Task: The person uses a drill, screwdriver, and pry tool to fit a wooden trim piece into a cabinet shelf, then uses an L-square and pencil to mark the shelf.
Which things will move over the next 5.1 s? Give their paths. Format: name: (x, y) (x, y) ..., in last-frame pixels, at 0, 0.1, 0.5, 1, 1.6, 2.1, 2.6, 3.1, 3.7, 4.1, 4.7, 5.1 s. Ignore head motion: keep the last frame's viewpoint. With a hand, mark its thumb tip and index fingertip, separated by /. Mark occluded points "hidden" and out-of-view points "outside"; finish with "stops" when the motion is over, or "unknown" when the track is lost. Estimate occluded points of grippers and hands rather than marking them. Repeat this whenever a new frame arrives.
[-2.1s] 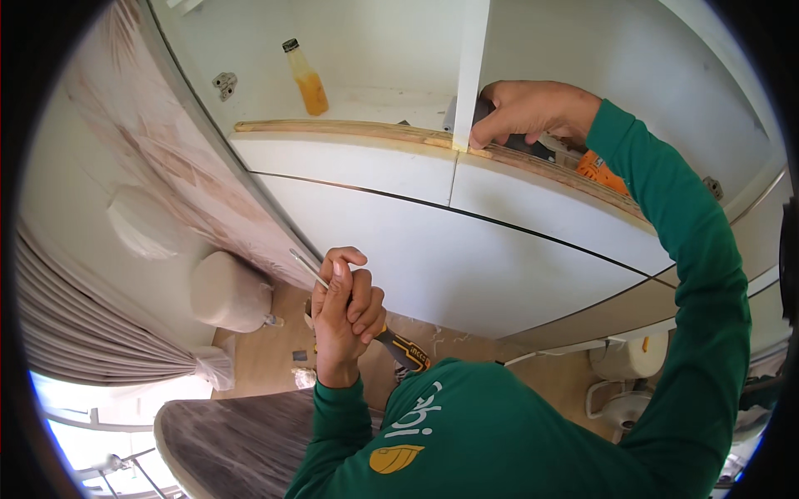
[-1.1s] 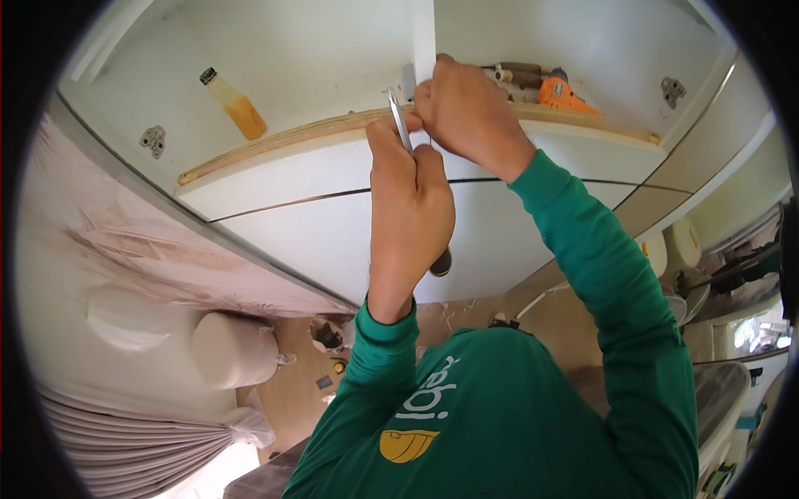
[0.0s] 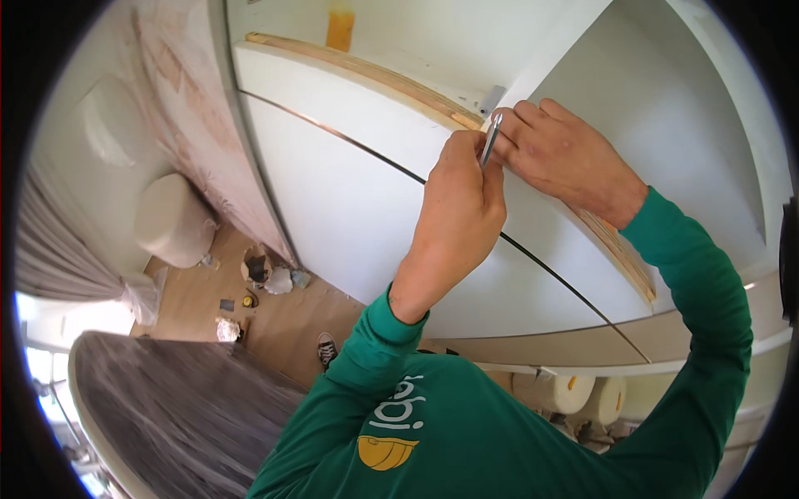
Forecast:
black and orange screwdriver: (486, 152) (484, 146) (494, 143) (485, 128) (540, 134) (417, 291) (403, 336) stops
left hand: (495, 153)/(487, 147) (495, 151)/(488, 146) (505, 151)/(496, 146) (488, 138)/(484, 148) (528, 151)/(521, 144) (417, 181)/(435, 189) (237, 248)/(245, 246) (295, 326)/(298, 323) (348, 314)/(351, 312) (349, 307)/(352, 306) (349, 339)/(345, 338) (351, 343)/(346, 340)
right hand: (517, 146)/(512, 136) (516, 144)/(514, 135) (522, 145)/(516, 135) (514, 134)/(511, 124) (564, 161)/(563, 153) (522, 118)/(521, 128) (547, 144)/(539, 134) (542, 120)/(536, 118) (539, 124)/(530, 122) (536, 109)/(530, 105) (649, 349)/(646, 336) (496, 412)/(497, 408)

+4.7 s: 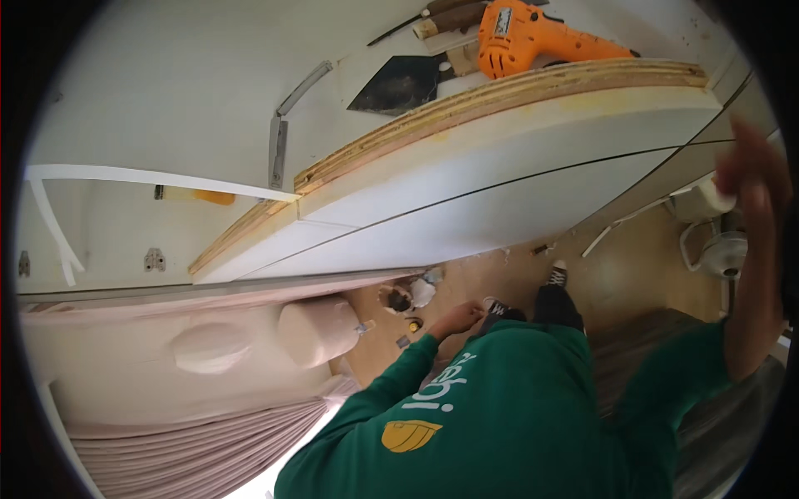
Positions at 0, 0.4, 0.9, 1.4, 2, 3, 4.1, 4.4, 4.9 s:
black and orange screwdriver: (543, 248) (543, 248) (543, 248) (543, 248) (546, 252) (540, 321) (445, 66) (414, 92) (394, 104)
left hand: (482, 313)/(480, 312) (486, 315)/(482, 314) (493, 316)/(489, 315) (481, 292)/(480, 291) (535, 260)/(530, 246) (530, 346)/(532, 321) (238, 191)/(240, 154) (283, 156)/(295, 130) (289, 156)/(302, 139)
right hand: (746, 217)/(734, 172) (649, 288)/(649, 282) (616, 311)/(619, 306) (505, 340)/(523, 346) (523, 346)/(531, 354) (548, 323)/(549, 308) (497, 69)/(446, 44) (454, 82)/(412, 65) (421, 99)/(383, 79)

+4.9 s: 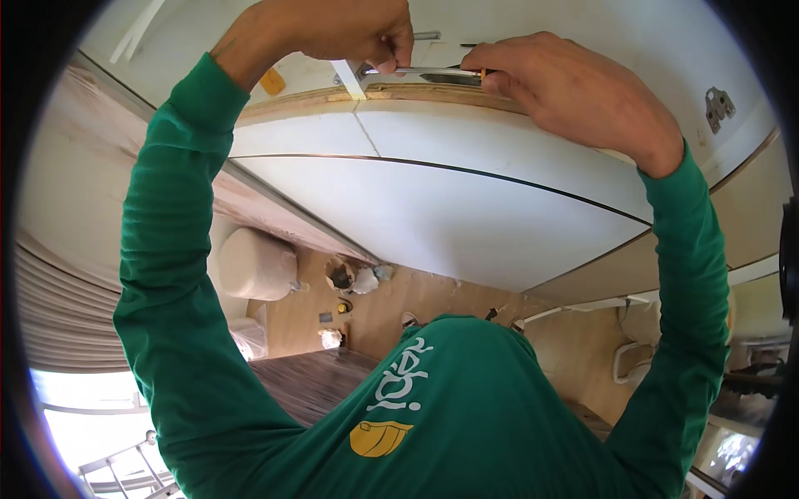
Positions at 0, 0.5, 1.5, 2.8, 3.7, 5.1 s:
black and orange screwdriver: (482, 75) (491, 72) (487, 56) (491, 49) (502, 65) (491, 43)
left hand: (393, 63)/(399, 63) (402, 71)/(399, 71) (394, 80)/(384, 65) (393, 78)/(377, 63) (391, 79)/(384, 69) (361, 84)/(348, 71)
right hand: (498, 83)/(480, 61) (503, 73)/(520, 99) (541, 82)/(542, 58) (550, 75)/(576, 56) (547, 81)/(565, 81) (576, 76)/(581, 49)

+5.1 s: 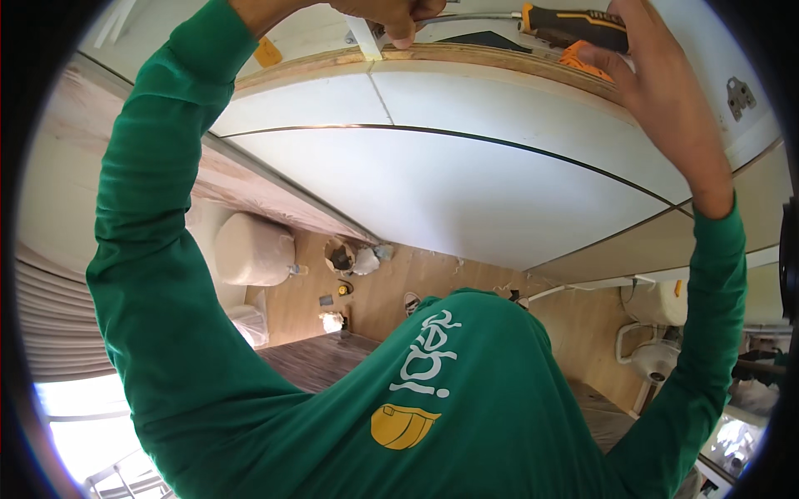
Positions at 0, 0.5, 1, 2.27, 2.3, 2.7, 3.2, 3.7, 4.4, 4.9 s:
black and orange screwdriver: (529, 19) (538, 28) (545, 40) (542, 37) (541, 37) (544, 32) (631, 68) (671, 121) (691, 142) (665, 180)
left hand: (408, 35)/(394, 24) (417, 37)/(406, 22) (413, 34)/(410, 23) (413, 15)/(430, 15) (413, 16)/(430, 16) (422, 17)/(433, 14) (408, 17)/(402, 18) (403, 17)/(386, 8) outside (364, 25)/(362, 10)
right hand: (614, 54)/(621, 30) (574, 31)/(584, 5) (589, 49)/(592, 19) (582, 62)/(569, 28) (582, 61)/(567, 29) (600, 54)/(588, 42) (663, 105)/(663, 81) (687, 156)/(698, 132) (692, 174)/(713, 153) (664, 213)/(664, 188)

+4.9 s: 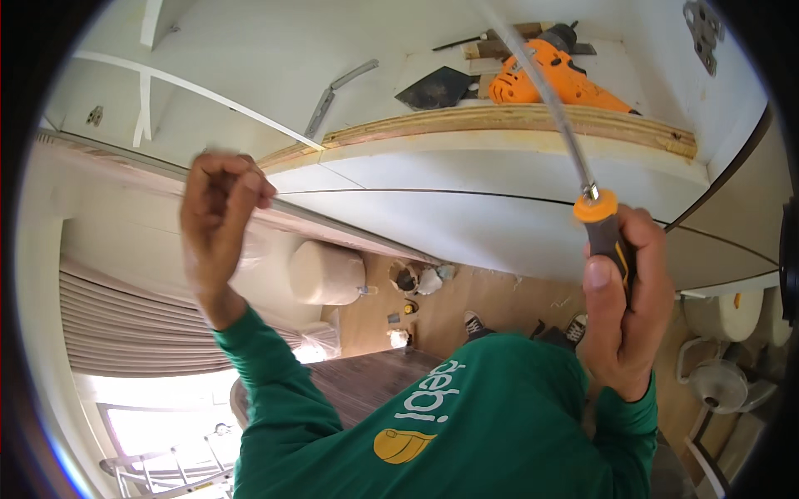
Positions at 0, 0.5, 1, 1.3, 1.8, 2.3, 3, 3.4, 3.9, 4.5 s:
black and orange screwdriver: (597, 210) (436, 59) outside (572, 42) (584, 38) (510, 20) (404, 71) (404, 76) (408, 75) (392, 76)
left hand: (250, 176)/(245, 165) (234, 184)/(244, 172) (420, 71)/(427, 70) (442, 79)/(444, 77) (435, 72)/(447, 69) (305, 48)/(314, 36) (304, 113)/(299, 111) (305, 133)/(305, 118) (315, 129)/(309, 114) (308, 138)/(304, 124)
right hand: (592, 259)/(600, 219) (490, 64)/(504, 59) outside (624, 75)/(621, 50) (633, 66)/(633, 47) (546, 20)/(544, 8) (432, 62)/(449, 65) (429, 67)/(450, 71) (433, 62)/(469, 78) (438, 80)/(442, 60)

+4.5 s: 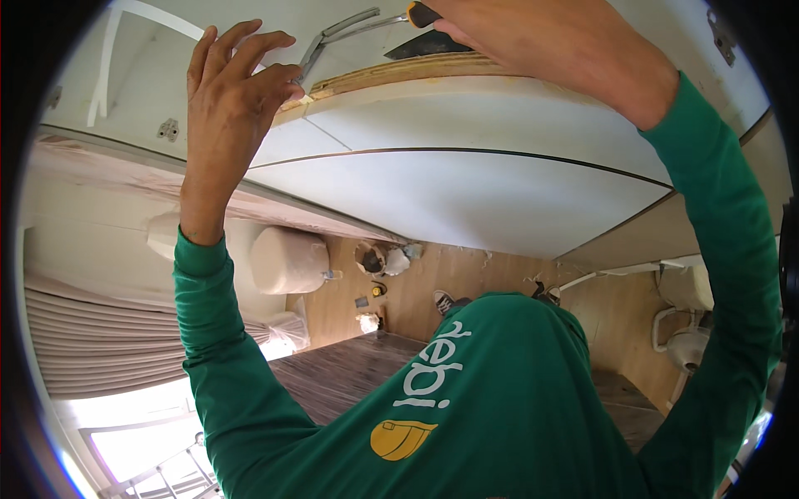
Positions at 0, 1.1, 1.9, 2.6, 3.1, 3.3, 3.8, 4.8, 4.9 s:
black and orange screwdriver: (416, 15) outside outside (333, 22) (341, 72) (345, 95) (544, 240) (491, 305) (489, 309)
left hand: (295, 88)/(292, 71) (295, 98)/(289, 84) (237, 170)/(210, 123) (255, 105)/(231, 63) (285, 98)/(271, 71) (295, 93)/(289, 74) (287, 83)/(290, 71) (292, 94)/(287, 77) (292, 96)/(287, 78)
right hand: (470, 24)/(474, 7) outside (308, 20)/outside (242, 22)/(274, 2) outside (265, 4)/(326, 2) (516, 275)/(517, 244) (497, 332)/(491, 306) (495, 335)/(487, 310)

